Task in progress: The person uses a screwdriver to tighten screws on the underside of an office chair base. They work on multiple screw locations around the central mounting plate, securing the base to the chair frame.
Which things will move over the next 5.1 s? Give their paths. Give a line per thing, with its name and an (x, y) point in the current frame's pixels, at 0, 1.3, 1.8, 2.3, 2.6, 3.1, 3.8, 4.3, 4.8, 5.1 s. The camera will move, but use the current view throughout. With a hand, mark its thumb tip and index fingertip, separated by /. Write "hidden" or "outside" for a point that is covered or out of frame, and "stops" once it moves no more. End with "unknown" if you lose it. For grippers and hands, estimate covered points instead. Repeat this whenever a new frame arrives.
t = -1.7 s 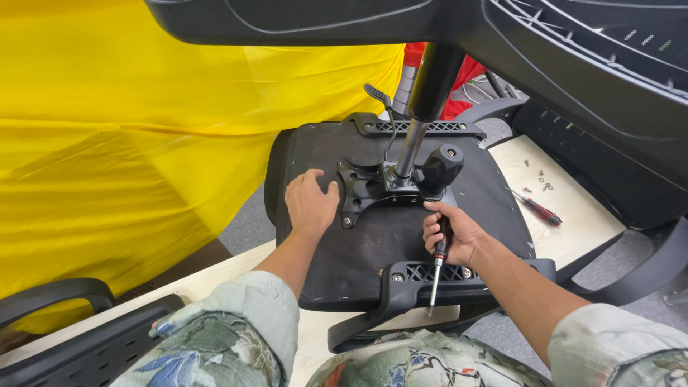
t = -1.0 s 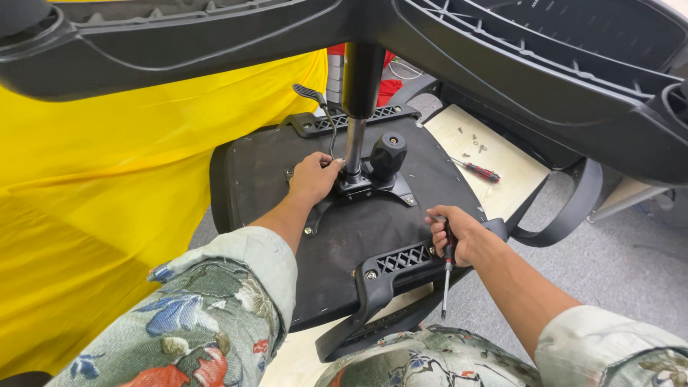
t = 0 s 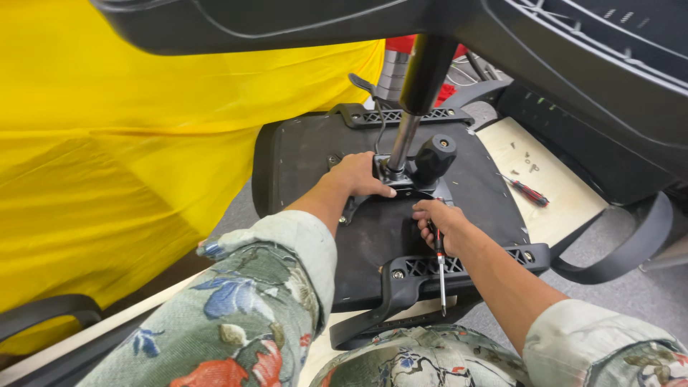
black and red screwdriver: (440, 254) (401, 234) (397, 233) (392, 226) (394, 226) (397, 225) (397, 228) (398, 227) (402, 228) (409, 233)
black office chair with wheeled base: (394, 172) (395, 167) (395, 173) (399, 168) (400, 169) (402, 168) (391, 168) (381, 173) (380, 171) (376, 170)
left hand: (390, 196)/(370, 165) (371, 202)/(367, 158) (388, 207)/(368, 162) (415, 176)/(374, 156) (409, 174)/(401, 150) (416, 171)/(407, 160) (411, 164)/(397, 161) (404, 165)/(385, 165) (395, 169)/(384, 160) (397, 159)/(383, 168)
right hand: (416, 206)/(418, 216) (395, 175)/(389, 195) (417, 175)/(404, 196) (421, 173)/(413, 193) (420, 177)/(412, 192) (421, 180)/(415, 189) (410, 184)/(409, 192) (404, 184)/(406, 192) (404, 183)/(399, 193) (398, 183)/(391, 200)

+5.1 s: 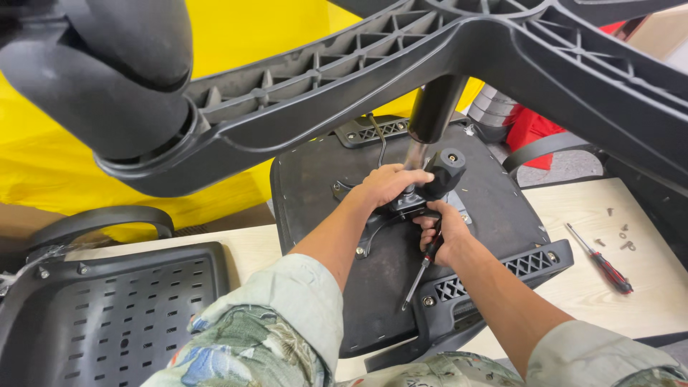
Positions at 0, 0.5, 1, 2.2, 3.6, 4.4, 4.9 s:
black and red screwdriver: (428, 256) (432, 257) (434, 260) (441, 269) (415, 234) (398, 218) (388, 202)
black office chair with wheeled base: (410, 183) (401, 180) (400, 185) (410, 213) (407, 191) stops
left hand: (429, 179)/(417, 183) (420, 178)/(409, 173) (429, 89)/(408, 78) (418, 72)/(466, 84) (351, 161)/(348, 149) (382, 255)/(349, 238) (372, 250)/(351, 238)
right hand: (430, 202)/(418, 217) (419, 209)/(429, 215) (415, 213)/(426, 219) (416, 235)/(415, 242) (377, 206)/(381, 205) (357, 189)/(360, 191) (345, 186)/(349, 179)

